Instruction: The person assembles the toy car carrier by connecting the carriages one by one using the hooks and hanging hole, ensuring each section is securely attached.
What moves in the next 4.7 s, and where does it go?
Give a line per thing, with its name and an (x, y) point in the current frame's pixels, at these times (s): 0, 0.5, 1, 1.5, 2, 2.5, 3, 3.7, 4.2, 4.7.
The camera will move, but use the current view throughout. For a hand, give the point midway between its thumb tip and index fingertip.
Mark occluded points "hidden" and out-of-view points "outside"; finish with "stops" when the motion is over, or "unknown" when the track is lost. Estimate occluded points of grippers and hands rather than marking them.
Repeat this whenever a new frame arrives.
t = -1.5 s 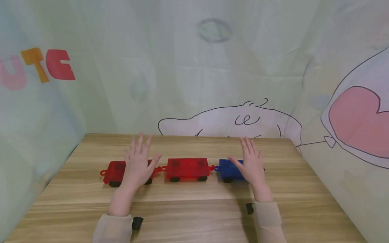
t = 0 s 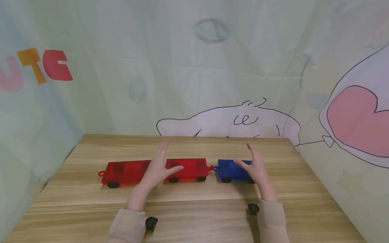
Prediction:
left hand: (169, 153) (179, 157) (183, 159) (183, 163) (183, 166) stops
right hand: (234, 151) (233, 156) (232, 163) (230, 167) stops

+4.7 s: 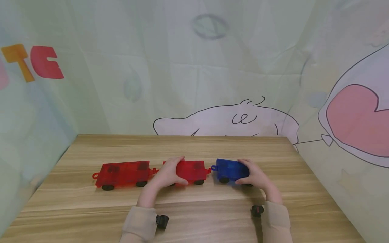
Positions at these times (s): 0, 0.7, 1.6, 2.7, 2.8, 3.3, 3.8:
left hand: (180, 168) (181, 168) (181, 168) (181, 168) (181, 169) (184, 167) (178, 160)
right hand: (229, 169) (227, 169) (227, 170) (227, 170) (227, 170) (224, 168) (207, 164)

